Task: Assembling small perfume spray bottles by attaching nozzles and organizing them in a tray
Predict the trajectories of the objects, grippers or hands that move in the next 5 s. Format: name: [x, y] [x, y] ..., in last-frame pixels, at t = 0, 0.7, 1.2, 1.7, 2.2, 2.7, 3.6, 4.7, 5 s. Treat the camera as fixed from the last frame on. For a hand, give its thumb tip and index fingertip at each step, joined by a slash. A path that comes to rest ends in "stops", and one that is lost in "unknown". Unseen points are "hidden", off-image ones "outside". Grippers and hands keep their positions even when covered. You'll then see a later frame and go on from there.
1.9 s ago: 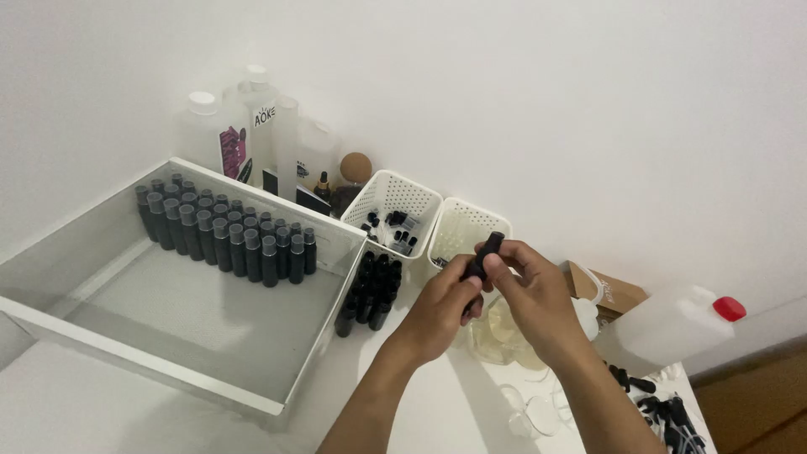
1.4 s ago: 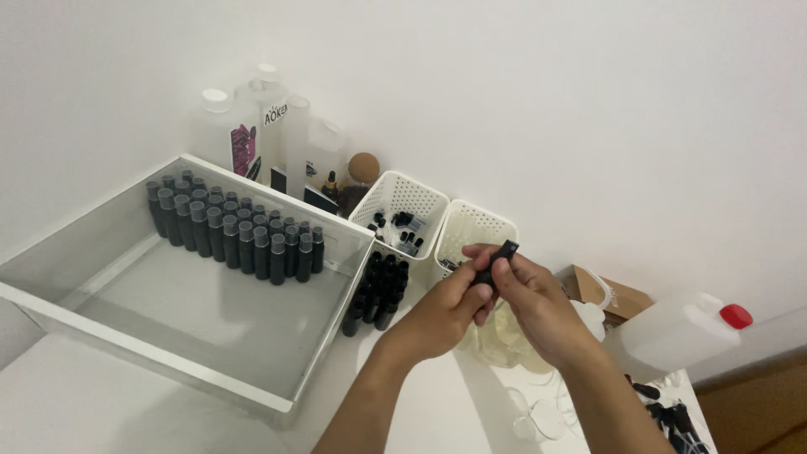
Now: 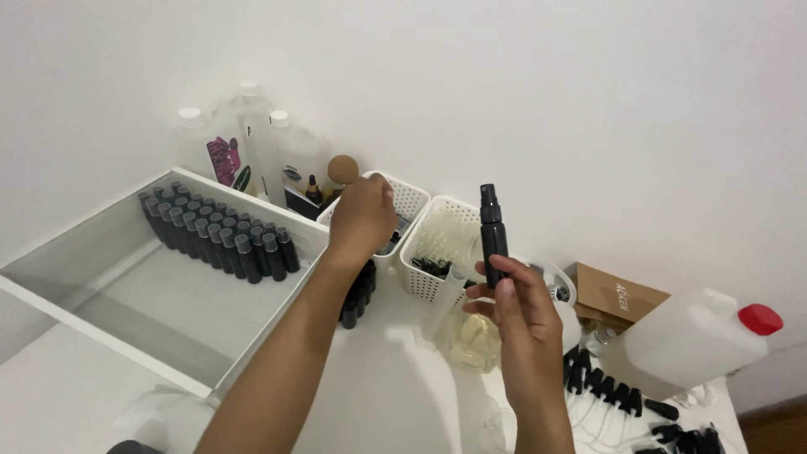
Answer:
small black spray bottle: [494, 240] [489, 233] [469, 242] [424, 250] [418, 244] [294, 225] [260, 259] [262, 266] [262, 266]
small clear spray cap: hidden hidden [410, 178] [409, 209] [406, 211] hidden hidden [256, 247] [256, 247]
left hand: [385, 189]/[386, 198] [385, 224]/[385, 227] [415, 184]/[423, 169] [404, 188]/[410, 195] [405, 185]/[428, 211] [300, 174]/[311, 200] [252, 271]/[266, 241] [435, 338]/[432, 310] [426, 347]/[417, 337]
right hand: [507, 284]/[493, 260] [497, 282]/[488, 262] [478, 279]/[468, 261] [437, 285]/[429, 270] [421, 287]/[459, 275] [466, 281]/[489, 270] [453, 289]/[464, 279] [487, 323]/[520, 286] [474, 335]/[508, 297]

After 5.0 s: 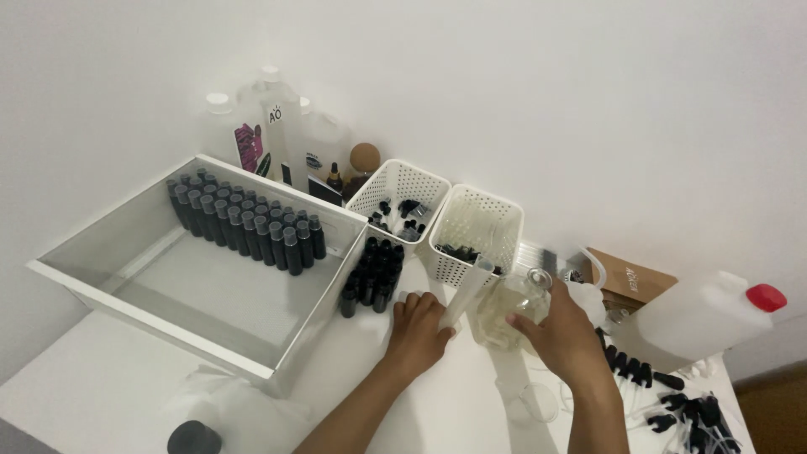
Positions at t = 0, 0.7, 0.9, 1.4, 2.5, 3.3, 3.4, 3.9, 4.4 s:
glass bottle of pale yellow liquid: [512, 309] [483, 320] [480, 322] [485, 325] [511, 331] [513, 327] stops
right hand: [510, 316]/[538, 281] [474, 339]/[539, 315] [481, 336]/[538, 312] [509, 320]/[570, 287] [517, 325]/[525, 277] [523, 321]/[520, 263] stops

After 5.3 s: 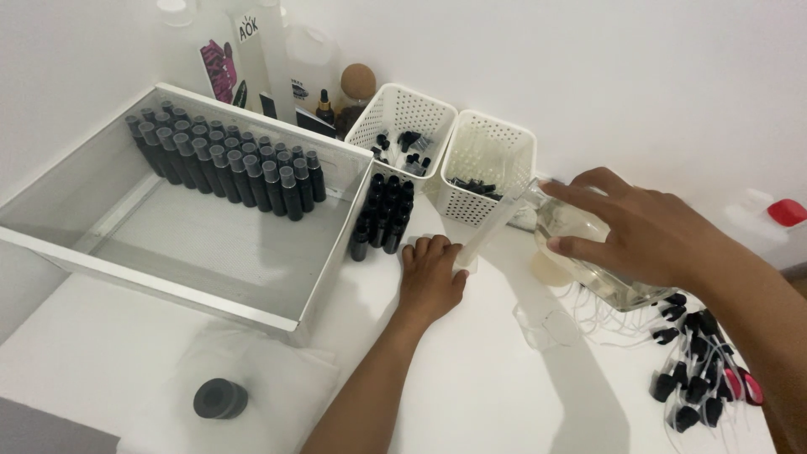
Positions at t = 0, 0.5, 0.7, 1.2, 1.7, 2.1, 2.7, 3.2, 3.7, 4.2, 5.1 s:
glass bottle of pale yellow liquid: [594, 248] [594, 249] [594, 250] [594, 250] [593, 249] [591, 248] [592, 248] [557, 251] [517, 241] stops
plastic squeeze wash bottle with curved spout: [550, 267] [550, 267] [550, 267] [550, 267] [550, 267] [550, 267] [550, 267] [550, 267] [550, 267] [550, 267] [646, 246]
right hand: [556, 246]/[543, 183] [556, 245]/[545, 183] [557, 247]/[544, 184] [555, 245]/[543, 184] [556, 245]/[543, 186] [554, 246]/[543, 184] [555, 244]/[544, 183] [542, 260]/[555, 195] [519, 253]/[555, 205] [587, 238]/[615, 228] [631, 273]/[656, 221]

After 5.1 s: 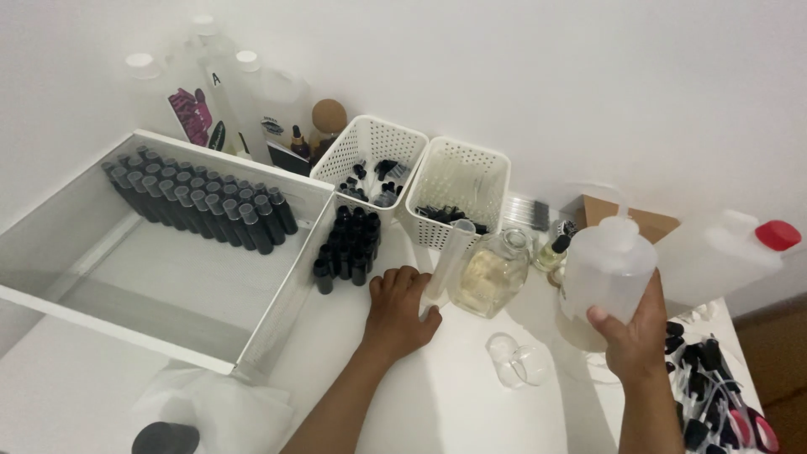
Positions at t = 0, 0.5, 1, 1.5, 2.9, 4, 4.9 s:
plastic squeeze wash bottle with curved spout: [605, 280] [573, 295] [577, 295] [589, 294] [582, 295] stops
right hand: [596, 308]/[626, 249] [560, 319]/[588, 266] [571, 315]/[594, 269] [585, 311]/[609, 270] [579, 309]/[601, 269] [576, 310]/[598, 267] [574, 310]/[597, 263]

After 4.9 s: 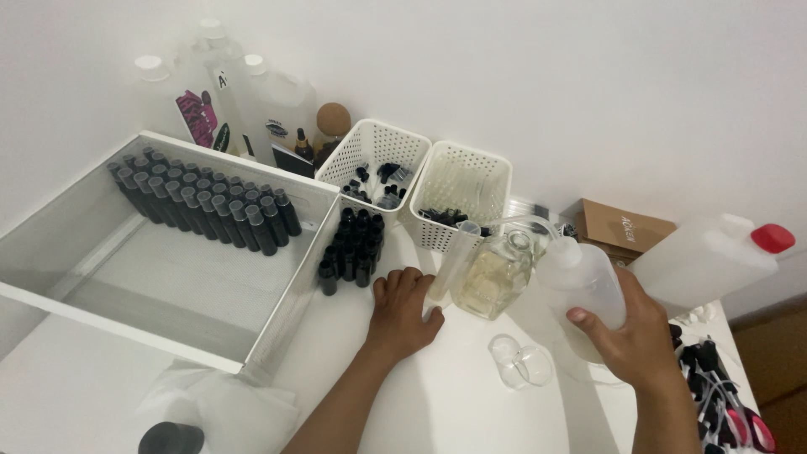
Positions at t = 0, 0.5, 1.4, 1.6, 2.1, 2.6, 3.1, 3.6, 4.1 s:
plastic squeeze wash bottle with curved spout: [581, 294] [587, 275] [533, 270] stops
clear graduated cylinder: [453, 262] [453, 262] [453, 262] [453, 262] [463, 262] [508, 286] [499, 277] [484, 280] [484, 280]
small clear glass beaker: [525, 366] [525, 366] [527, 368] [477, 335] [415, 277] [421, 278] [436, 290] stops
left hand: [435, 312]/[431, 285] [437, 312]/[433, 279] [423, 290]/[430, 278] [475, 372]/[460, 301] [427, 291]/[403, 254] [436, 292]/[411, 257] [454, 306]/[433, 269] stops
right hand: [576, 310]/[598, 263] [577, 289]/[603, 252] [524, 390]/[530, 352] [488, 353]/[505, 312] [458, 264]/[490, 234] [526, 268]/[522, 244] [521, 299]/[515, 269] [509, 299]/[504, 276] [510, 292]/[505, 273]

